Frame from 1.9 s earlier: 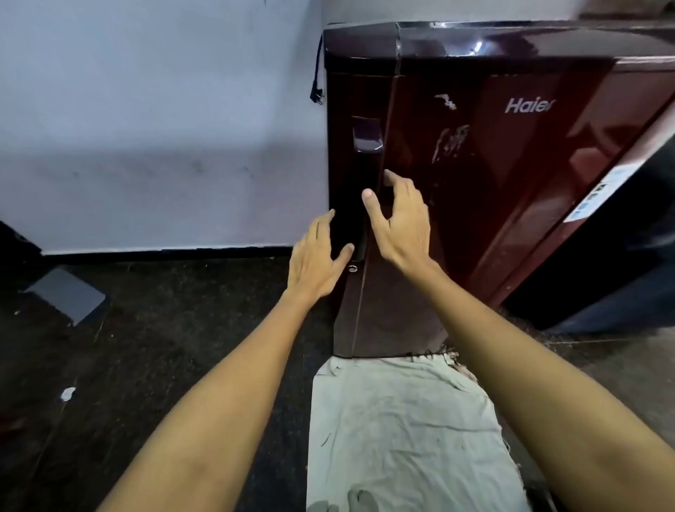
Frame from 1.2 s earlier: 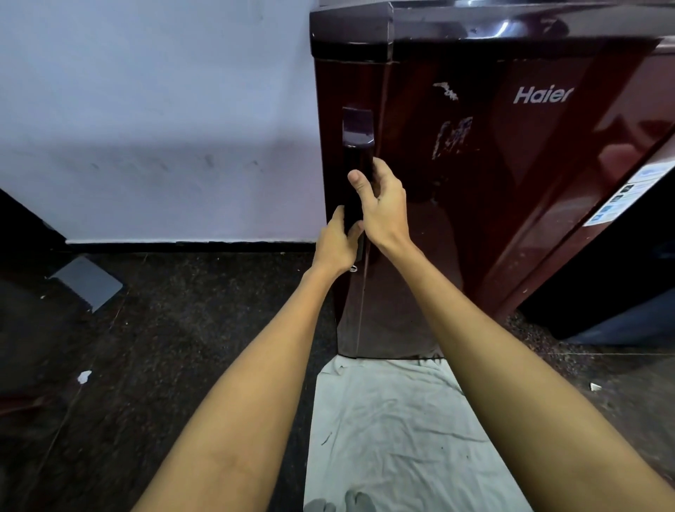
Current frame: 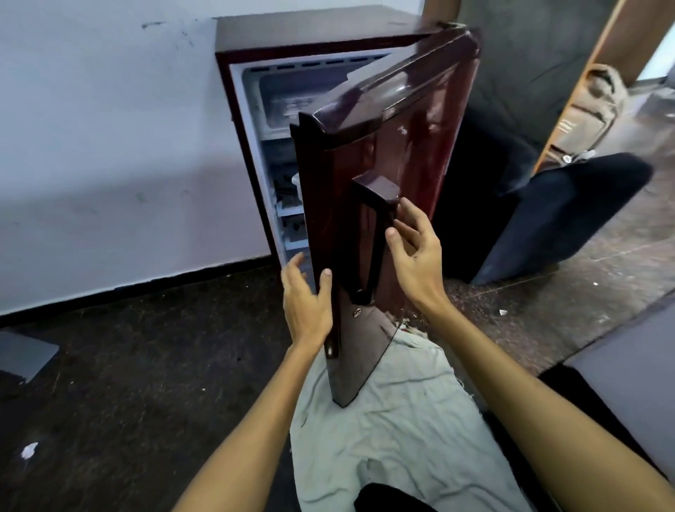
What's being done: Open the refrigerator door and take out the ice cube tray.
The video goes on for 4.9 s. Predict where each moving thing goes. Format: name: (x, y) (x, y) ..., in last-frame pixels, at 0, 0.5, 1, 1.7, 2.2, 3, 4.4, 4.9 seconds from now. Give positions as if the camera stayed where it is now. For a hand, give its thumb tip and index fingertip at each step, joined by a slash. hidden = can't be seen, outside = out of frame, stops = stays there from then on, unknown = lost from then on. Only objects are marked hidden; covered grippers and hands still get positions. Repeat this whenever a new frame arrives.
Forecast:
maroon refrigerator door: (380, 211) (426, 225) (490, 228) (529, 225) (526, 227) (421, 188) stops
white ice cube tray: (295, 106) (295, 106) (295, 106) (295, 106) (295, 106) (295, 106) (295, 106) (350, 89)
left hand: (326, 268)/(304, 254) (410, 301)/(395, 289) (519, 324)/(482, 303) (649, 323)/(602, 310) (671, 317)/(631, 304) (517, 355)/(499, 348) (311, 93)/(295, 92) (317, 98)/(308, 101)
right hand: (390, 229)/(400, 199) (473, 294)/(498, 270) (573, 300)/(617, 273) outside outside (564, 356)/(573, 333) (369, 99)/(378, 91) (362, 94)/(374, 97)

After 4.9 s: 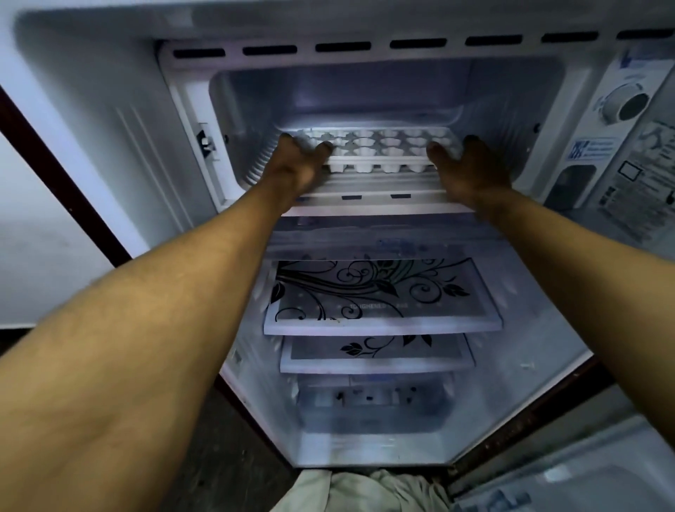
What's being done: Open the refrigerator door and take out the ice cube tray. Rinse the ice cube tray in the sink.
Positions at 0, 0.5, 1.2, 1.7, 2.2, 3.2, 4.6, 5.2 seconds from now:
white ice cube tray: (374, 149) (381, 178) hidden hidden hidden hidden hidden hidden
left hand: (330, 140)/(311, 146) (314, 190)/(276, 174) unknown
right hand: (431, 139)/(457, 146) (454, 184)/(475, 172) unknown

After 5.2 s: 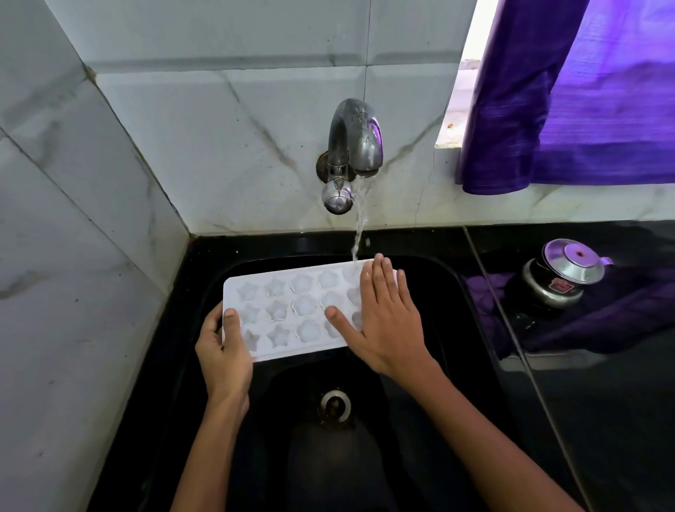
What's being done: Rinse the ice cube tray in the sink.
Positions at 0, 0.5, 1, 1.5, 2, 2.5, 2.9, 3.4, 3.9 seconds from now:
white ice cube tray: (316, 308) (335, 311) (344, 315) (365, 320) (369, 321) (375, 308) (393, 316) (402, 307) (398, 304)
left hand: (228, 310)/(229, 300) (243, 303)/(245, 292) (250, 309)/(252, 298) (272, 311)/(275, 299) (278, 312)/(281, 302) (287, 301)/(291, 296) (302, 303)/(312, 306) (309, 302)/(324, 304) (312, 302)/(321, 307)
right hand: (332, 306)/(372, 256) (321, 320)/(357, 260) (318, 349)/(346, 279) (333, 340)/(345, 287) (320, 349)/(319, 301) (329, 338)/(327, 289) (329, 318)/(337, 274) (321, 318)/(323, 278) (320, 307)/(329, 265)

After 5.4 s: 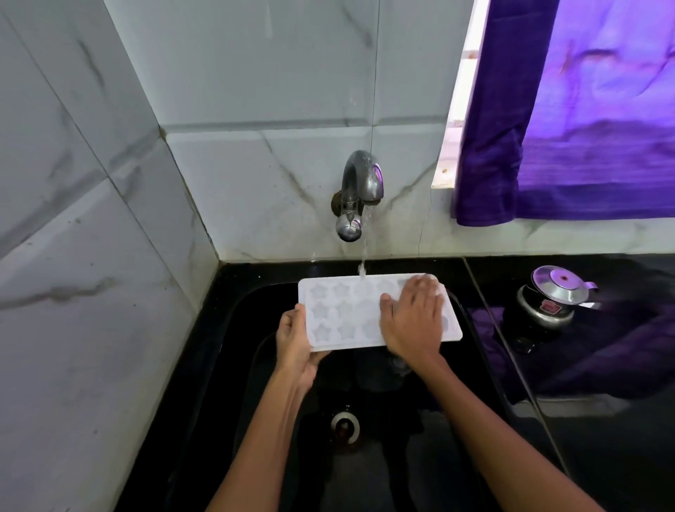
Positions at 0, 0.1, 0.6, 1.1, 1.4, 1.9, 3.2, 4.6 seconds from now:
white ice cube tray: (378, 311) (384, 313) (355, 306) (347, 340) (351, 373) (357, 417) (328, 325) (374, 323)
left hand: (302, 304)/(311, 312) (311, 303)/(319, 313) (279, 300)/(291, 307) (274, 341)/(282, 346) (277, 377)/(295, 365) (278, 403)/(304, 410) (255, 320)/(268, 311) (299, 311)/(313, 306)
right hand: (388, 294)/(421, 275) (366, 297)/(397, 274) (370, 320)/(377, 283) (417, 339)/(409, 332) (423, 379)/(420, 371) (443, 416)/(433, 420) (368, 324)/(379, 288) (355, 320)/(367, 283)

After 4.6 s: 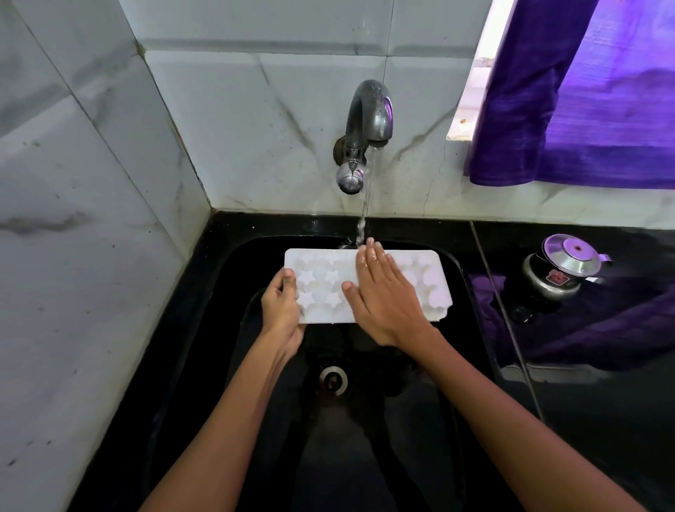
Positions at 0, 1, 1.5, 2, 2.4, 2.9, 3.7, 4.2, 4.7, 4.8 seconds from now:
white ice cube tray: (366, 286) (372, 280) (408, 279) (395, 274) (349, 278) (330, 274) (333, 284) (344, 312) (348, 377) (347, 380)
left hand: (289, 269)/(304, 265) (296, 268)/(307, 262) (322, 266)/(336, 264) (327, 259)/(332, 254) (280, 261)/(283, 255) (258, 265)/(263, 258) (257, 267)/(261, 258) (254, 282)/(295, 289) (285, 355)/(297, 361) (283, 371)/(289, 368)
right hand: (346, 281)/(362, 245) (332, 284)/(339, 245) (326, 287)/(324, 268) (407, 291)/(441, 240) (358, 294)/(409, 240) (302, 280)/(321, 236) (404, 270)/(393, 270) (407, 312)/(413, 289) (420, 394)/(417, 387) (422, 395)/(416, 390)

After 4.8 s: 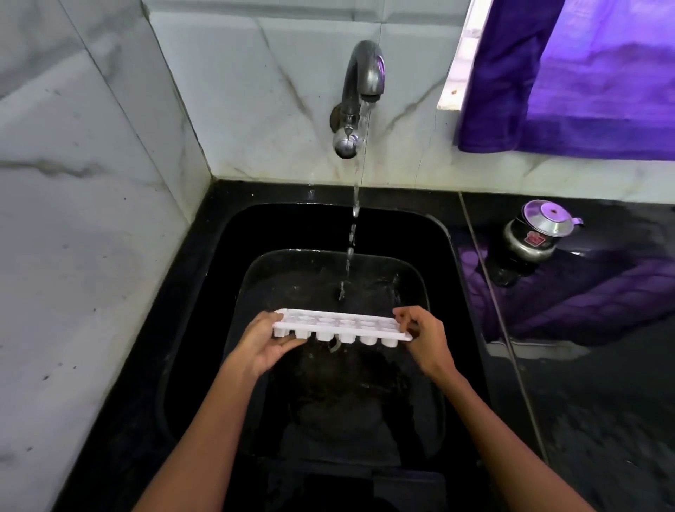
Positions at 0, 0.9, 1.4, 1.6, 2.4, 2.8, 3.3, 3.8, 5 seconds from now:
white ice cube tray: (342, 326) (308, 269) (297, 260) (295, 257) (299, 252) (289, 238) (293, 241) (298, 245) (290, 239)
left hand: (283, 318)/(289, 316) (235, 252)/(252, 255) (220, 247)/(243, 250) (217, 240)/(241, 242) (220, 241)/(244, 240) (212, 230)/(233, 231) (214, 231)/(236, 230) (222, 238)/(245, 236) (215, 238)/(242, 236)
right hand: (409, 341)/(404, 334) (346, 256)/(355, 247) (331, 243)/(338, 227) (330, 244)/(347, 229) (336, 237)/(345, 222) (338, 218)/(342, 213) (338, 233)/(346, 224) (340, 234)/(356, 226) (345, 242)/(349, 230)

